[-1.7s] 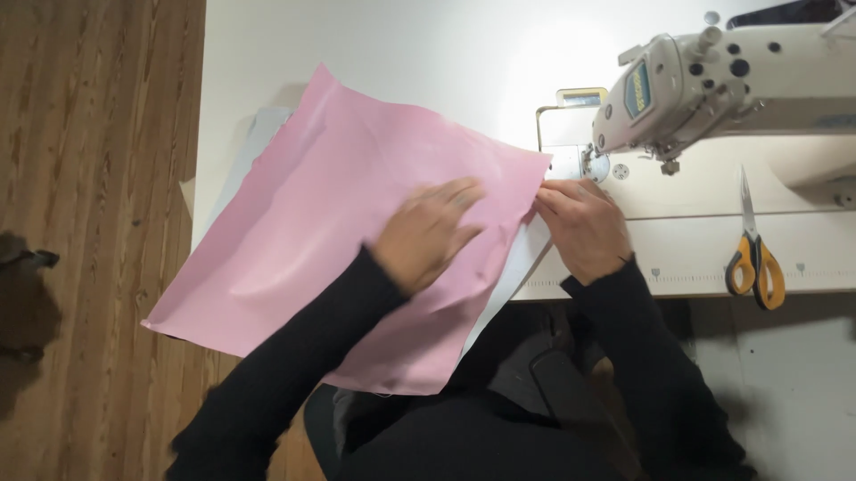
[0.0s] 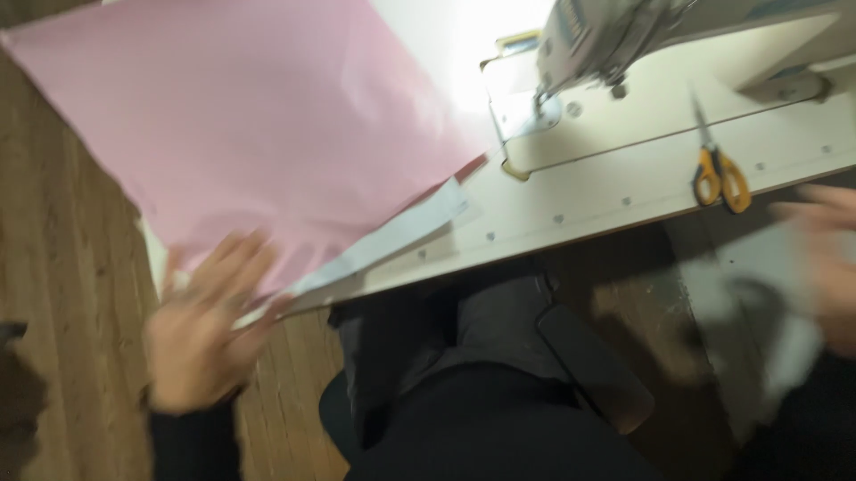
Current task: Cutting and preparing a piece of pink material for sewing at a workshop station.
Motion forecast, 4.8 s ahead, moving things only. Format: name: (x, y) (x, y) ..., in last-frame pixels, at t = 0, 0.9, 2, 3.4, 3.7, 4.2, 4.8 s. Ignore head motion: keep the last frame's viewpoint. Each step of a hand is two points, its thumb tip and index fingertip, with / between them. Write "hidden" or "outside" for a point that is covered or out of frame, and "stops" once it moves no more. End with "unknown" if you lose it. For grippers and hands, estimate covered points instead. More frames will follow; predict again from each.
pink, white and blue fabric piece: (254, 147) (191, 230) (176, 230) (184, 242) (186, 243) (196, 170) (228, 370)
thin loose thread: hidden (454, 194) (460, 172) hidden hidden (407, 91) hidden
left hand: (277, 299)/(259, 248) (99, 395)/(125, 336) (118, 386)/(112, 338) (121, 345)/(118, 326) (130, 355)/(128, 337) (106, 307)/(118, 268) outside

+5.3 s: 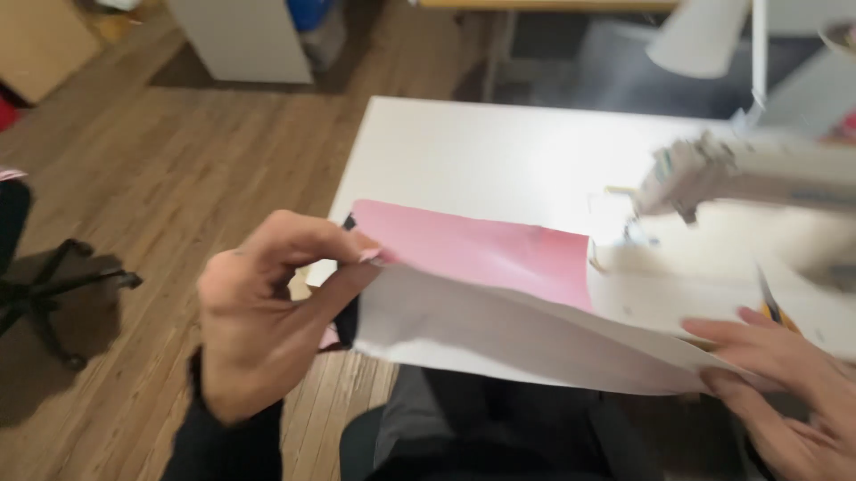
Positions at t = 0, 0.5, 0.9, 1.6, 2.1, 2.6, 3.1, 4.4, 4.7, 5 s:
pink, white and blue fabric piece: (495, 301) (555, 423) (538, 365) (530, 347) (558, 339) (545, 351) (600, 379) (644, 347) (629, 353) (620, 344)
left hand: (369, 258)/(353, 243) (516, 340)/(512, 348) (534, 245)/(534, 238) (514, 260)/(511, 251) (523, 280)/(523, 267) (468, 271)/(473, 265) (512, 318)/(511, 305) (601, 277)/(608, 255) (608, 285)/(602, 278) (589, 273)/(587, 272)
right hand: (712, 366)/(712, 348) outside (701, 455)/(700, 426) (630, 363)/(614, 339) (628, 340)/(633, 327) (644, 368)/(632, 346) (740, 422)/(714, 391) (624, 306)/(633, 293) (613, 307)/(621, 295) (614, 325)/(627, 315)

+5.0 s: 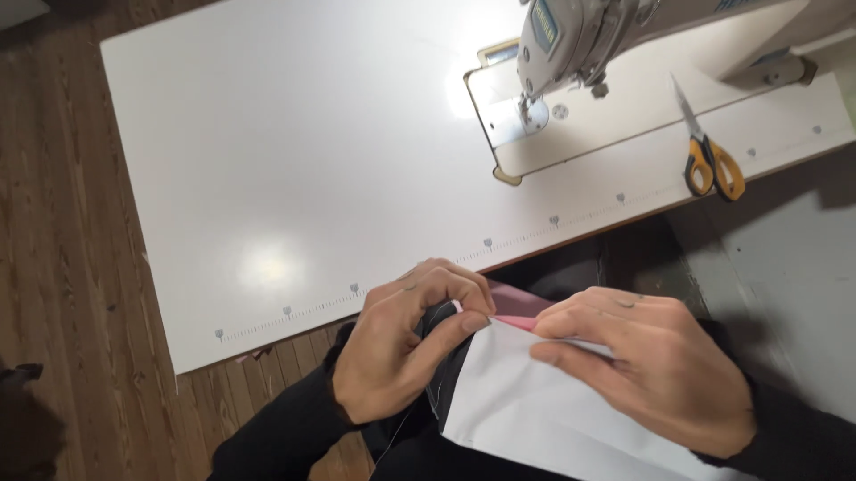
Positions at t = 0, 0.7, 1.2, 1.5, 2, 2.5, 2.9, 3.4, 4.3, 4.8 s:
pink, white and blue fabric piece: (548, 401) (541, 397) (541, 371) (543, 362) (554, 366) (560, 371) (583, 376) (579, 367) (527, 378) (543, 374)
left hand: (477, 315)/(474, 309) (485, 315)/(478, 315) (471, 292)/(466, 297) (470, 296)/(468, 300) (466, 301)/(461, 311) (433, 297)/(431, 291) (425, 306)/(423, 296) (442, 315)/(446, 305) (418, 322)/(414, 314) (425, 293)/(430, 297)
right hand: (533, 355)/(544, 328) (550, 348)/(562, 301) (566, 344)/(569, 325) (594, 348)/(591, 321) (604, 356)/(605, 344) (647, 363)/(650, 356) (743, 348)/(726, 337) (666, 357)/(645, 267) (597, 356)/(601, 337) (646, 391)/(645, 365)

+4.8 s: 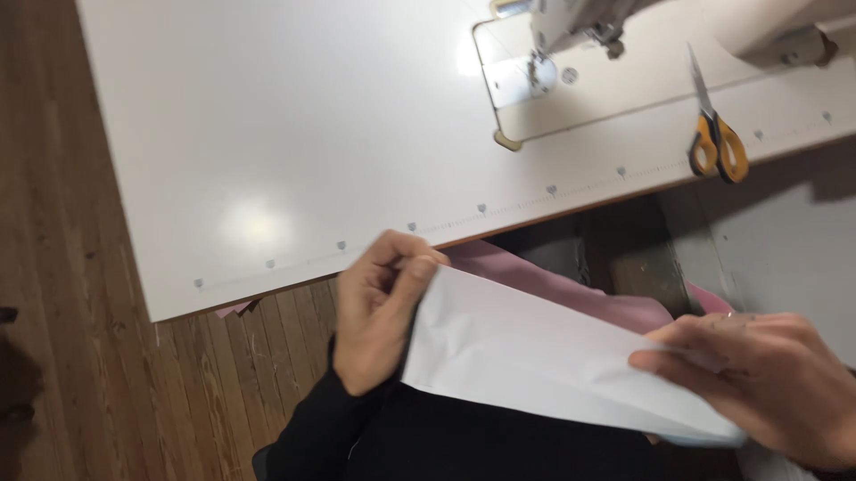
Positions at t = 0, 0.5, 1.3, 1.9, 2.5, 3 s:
pink, white and blue fabric piece: (548, 347) (558, 349) (549, 332) (562, 343) (566, 355) (581, 345)
left hand: (432, 259)/(437, 264) (449, 284)/(443, 280) (415, 251)/(417, 248) (395, 243)/(389, 244) (402, 254)/(400, 250) (434, 241)/(435, 236)
right hand: (650, 369)/(651, 344) (664, 367)/(662, 344) (724, 387)/(719, 369) (740, 392)/(733, 371) (752, 392)/(738, 378) (749, 372)/(741, 369)

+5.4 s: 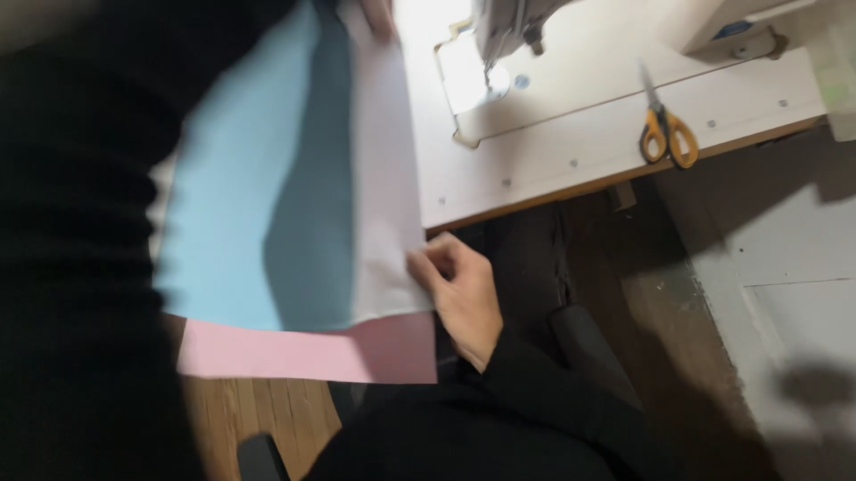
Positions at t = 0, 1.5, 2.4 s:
pink, white and blue fabric piece: (301, 200) (338, 227) (344, 240)
right hand: (410, 265)/(411, 274) (488, 286)/(487, 292) (494, 300)/(506, 306)

